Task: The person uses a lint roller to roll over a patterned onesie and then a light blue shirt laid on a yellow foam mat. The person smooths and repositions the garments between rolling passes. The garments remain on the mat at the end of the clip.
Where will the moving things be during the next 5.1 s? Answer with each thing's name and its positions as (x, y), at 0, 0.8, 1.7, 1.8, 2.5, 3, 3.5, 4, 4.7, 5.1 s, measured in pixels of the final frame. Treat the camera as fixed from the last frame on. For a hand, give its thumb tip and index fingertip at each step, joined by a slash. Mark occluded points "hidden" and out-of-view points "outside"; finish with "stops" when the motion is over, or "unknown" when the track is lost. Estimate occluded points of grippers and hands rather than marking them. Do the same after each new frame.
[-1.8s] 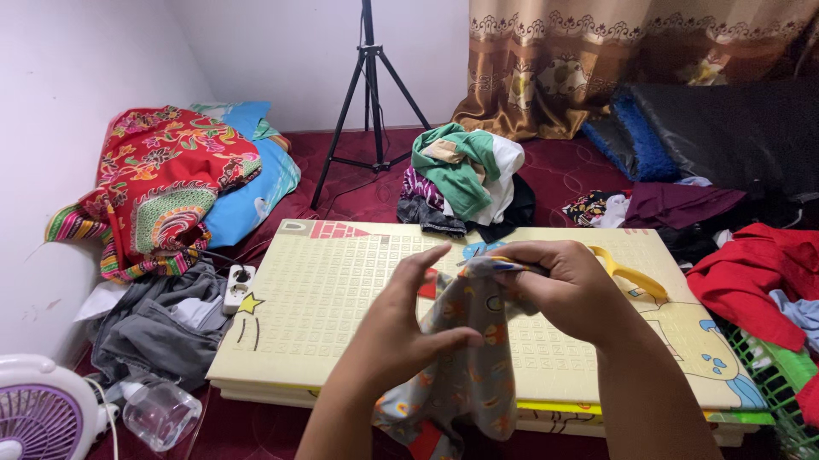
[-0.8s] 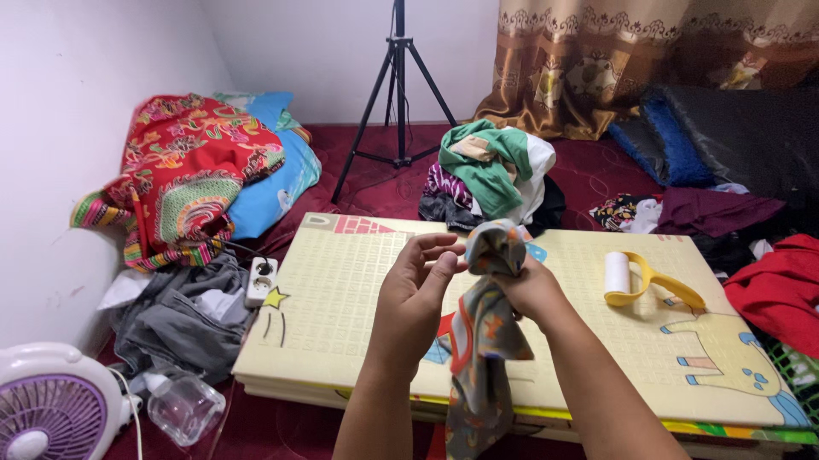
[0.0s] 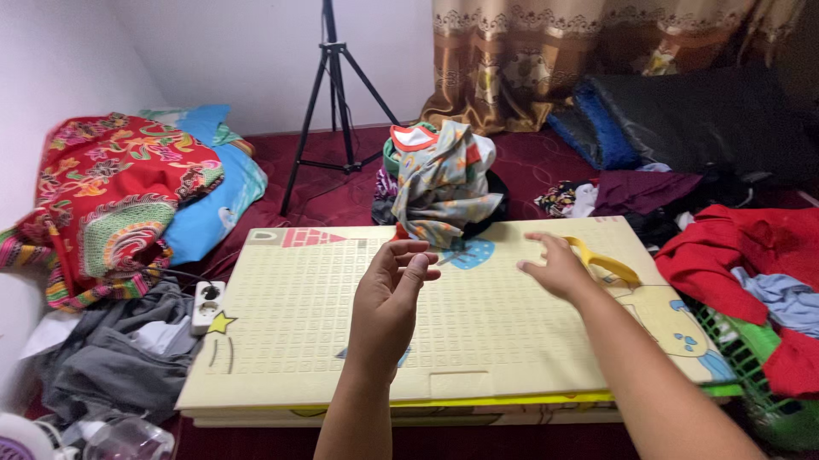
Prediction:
light blue shirt: (783, 299) (783, 299) outside outside (500, 285) (436, 298) (380, 299) (385, 302) (404, 282) (397, 285)
left hand: (423, 257)/(429, 248) (531, 300)/(520, 275) (459, 384)/(448, 373) (463, 410)/(464, 361) (400, 223)/(414, 218) (338, 230)/(294, 189) (439, 305)/(428, 282) (452, 327)/(449, 323) (312, 258)/(326, 240) (272, 263)/(278, 250)
right hand: (518, 267)/(526, 236) (730, 289)/(765, 270) (727, 268)/(740, 260) (698, 248)/(708, 239) (509, 340)/(512, 267) (511, 234)/(501, 231) (473, 297)/(463, 268) (469, 320)/(443, 282) (480, 234)/(467, 223) (489, 236)/(482, 221)

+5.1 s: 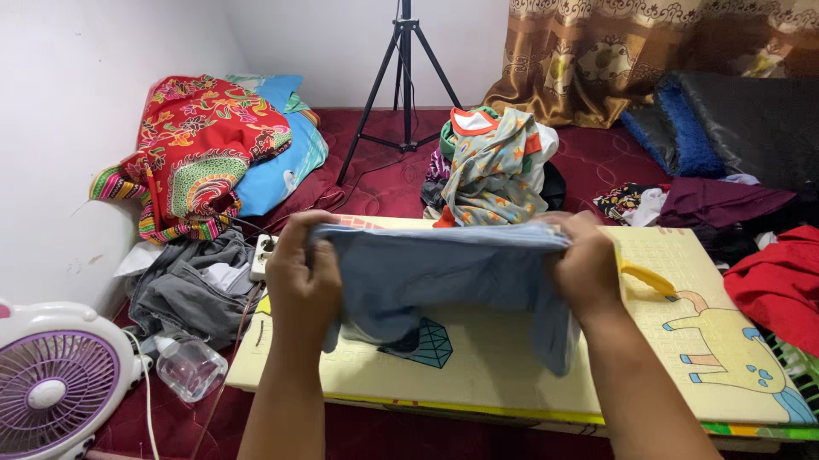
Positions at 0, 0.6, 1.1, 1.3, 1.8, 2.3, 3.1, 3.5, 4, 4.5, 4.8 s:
light blue shirt: (442, 271) (472, 320) (494, 189) (464, 252) (475, 307) (475, 307) (501, 281) (493, 285) (490, 284) (501, 276) (488, 259)
yellow lint roller: (636, 273) (636, 273) (636, 273) (636, 273) (636, 273) (647, 260) (719, 202) (508, 224) (471, 233) (399, 255) (371, 286)
left hand: (325, 236)/(331, 224) (346, 220)/(337, 210) (359, 232)/(346, 183) (337, 321)/(343, 300) (387, 326)/(379, 301) (442, 332)/(423, 287) (467, 286)/(449, 275) (394, 316)/(376, 306) (341, 283)/(320, 266) (371, 314)/(364, 316) (365, 327)/(364, 302)
right hand: (542, 231)/(536, 215) (613, 287)/(594, 280) (699, 209)/(686, 190) (624, 325)/(591, 308) (603, 283)/(636, 255) (657, 258)/(668, 291) (686, 231)/(708, 241) (500, 273)/(502, 257) (494, 270)/(492, 255) (423, 266)/(434, 280) (401, 289)/(405, 292)

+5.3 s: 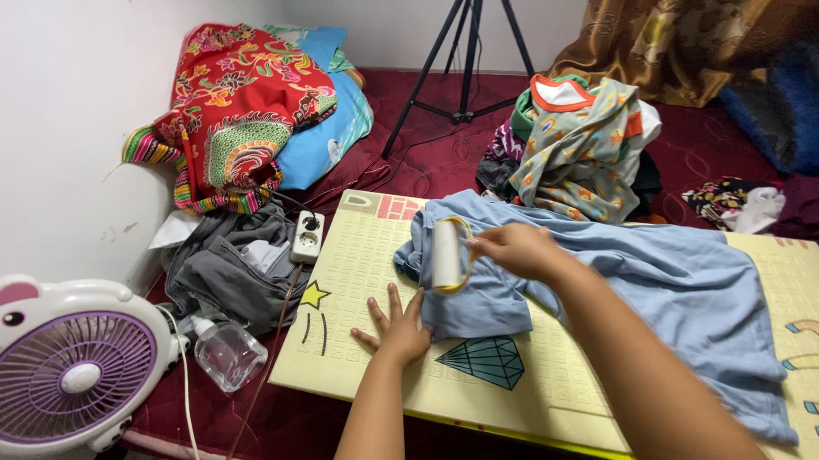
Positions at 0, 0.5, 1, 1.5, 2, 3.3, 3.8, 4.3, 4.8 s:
light blue shirt: (601, 284) (601, 284) (601, 284) (612, 294) (566, 287) (566, 287) (566, 287) (570, 286) (567, 298)
yellow lint roller: (456, 254) (587, 251) (526, 286) (691, 281) (567, 258) (488, 212) (561, 217) (808, 310) (814, 360)
left hand: (431, 331)/(421, 291) (431, 331)/(421, 299) (418, 324)/(416, 322) (473, 255)/(504, 235) (455, 308)/(422, 274) (469, 330)/(417, 270) (468, 330)/(416, 272) (437, 290)/(418, 281) (440, 350)/(404, 340)
right hand: (473, 245)/(478, 252) (572, 246)/(592, 246) (535, 277)/(535, 281) (717, 267)/(705, 287) (576, 251)/(578, 257) (487, 206)/(505, 205) (559, 209)/(582, 214) (817, 307)/outside (733, 363)/(747, 377)

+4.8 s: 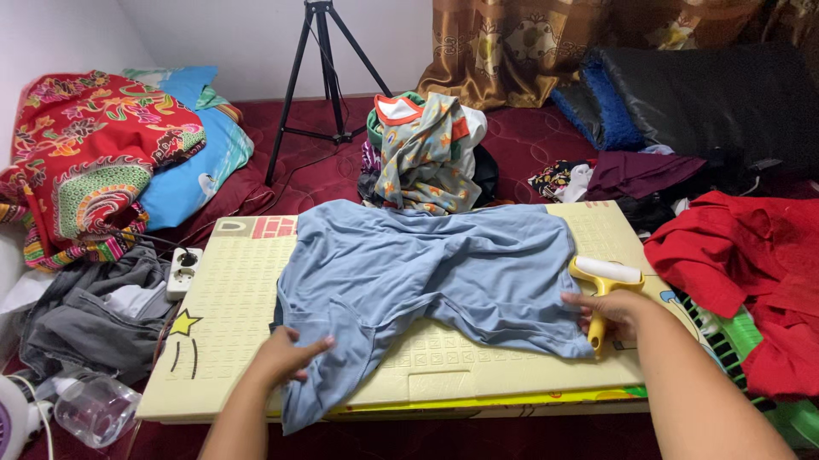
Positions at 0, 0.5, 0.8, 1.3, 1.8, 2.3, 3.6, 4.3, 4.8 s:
light blue shirt: (435, 275) (436, 268) (439, 308) (442, 306) (429, 290) (423, 276) stops
yellow lint roller: (604, 284) (582, 266) (609, 271) (576, 222) (585, 212) (419, 222) (415, 286) (314, 275) (612, 250)
left hand: (323, 339)/(294, 340) (332, 316)/(336, 316) (336, 381)/(335, 381) (313, 299)/(270, 291) (302, 244)/(299, 242) (282, 336)/(248, 304) (254, 341)/(259, 291) (262, 341)/(253, 287) (275, 332)/(263, 292)
right hand: (565, 301)/(581, 311) (573, 330)/(583, 323) (634, 328)/(637, 326) (557, 255)/(575, 257) (558, 243)/(568, 247) (429, 235)/(437, 233) (425, 275)/(429, 285) (325, 269)/(338, 271) (608, 248)/(634, 249)

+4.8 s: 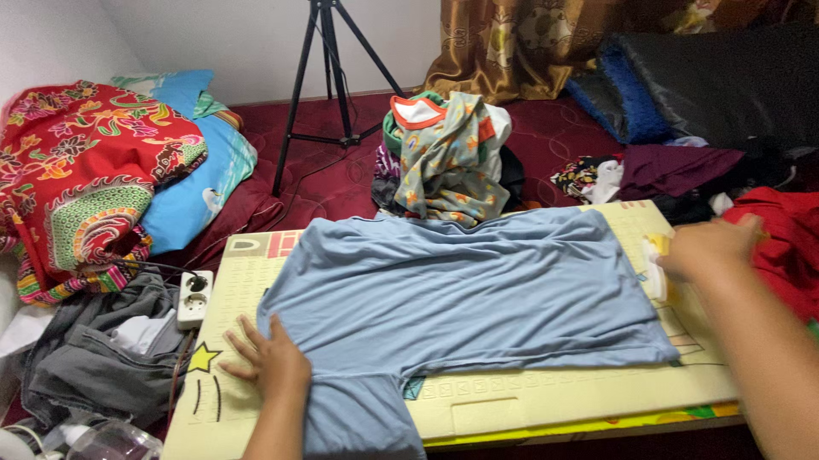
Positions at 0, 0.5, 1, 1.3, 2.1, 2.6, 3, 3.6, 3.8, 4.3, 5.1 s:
light blue shirt: (454, 300) (454, 300) (463, 305) (461, 308) (466, 314) stops
yellow lint roller: (659, 266) (590, 334) (569, 267) (521, 286) (562, 376) (492, 322) (630, 303) (461, 307) (590, 295) (427, 303) (670, 274)
left hand: (295, 359)/(281, 316) (425, 405)/(384, 322) (535, 371)/(531, 365) (549, 390)/(550, 387) (420, 355)/(366, 307) (414, 347)/(370, 303) (411, 349)/(370, 304) (403, 344)/(370, 301) (404, 359)/(363, 304) (390, 354)/(332, 303) (321, 349)/(254, 359)
right hand: (656, 265)/(684, 265) (605, 323)/(604, 329) (585, 264)/(589, 258) (541, 285)/(536, 287) (583, 364)/(580, 363) (506, 311)/(505, 306) (652, 285)/(652, 292) (479, 294)/(482, 299) (605, 282)/(612, 289) (446, 290)/(445, 287) (675, 297)/(696, 276)

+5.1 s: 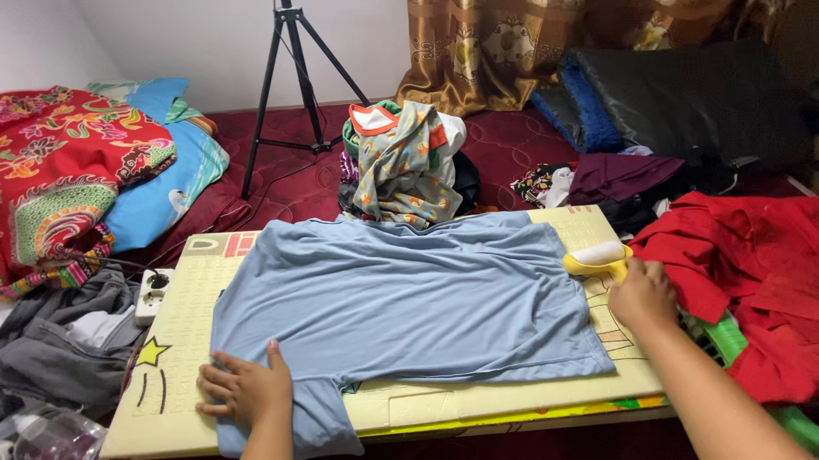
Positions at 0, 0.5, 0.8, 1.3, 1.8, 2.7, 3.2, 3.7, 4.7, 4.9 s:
light blue shirt: (409, 307) (425, 316) (421, 328) (395, 325) stops
yellow lint roller: (601, 262) (610, 276) (605, 284) (413, 314) (443, 316) (425, 297) (247, 314) (520, 271) (551, 276) (390, 288)
left hand: (275, 341)/(208, 351) (239, 418)/(266, 395) (237, 373)/(209, 368) (222, 361)/(198, 364) (237, 366)/(225, 366) (207, 352)/(191, 344) (213, 367)/(229, 334) (200, 374)/(219, 337) (273, 366)/(287, 308) (273, 364)/(287, 303)
right hand: (610, 284)/(629, 264) (592, 362)/(584, 355) (612, 273)/(641, 279) (413, 284)/(430, 295) (450, 294)/(443, 291) (427, 272)/(441, 286) (255, 286)/(278, 301) (527, 246)/(545, 261) (567, 255)/(579, 264) (400, 263)/(410, 278)

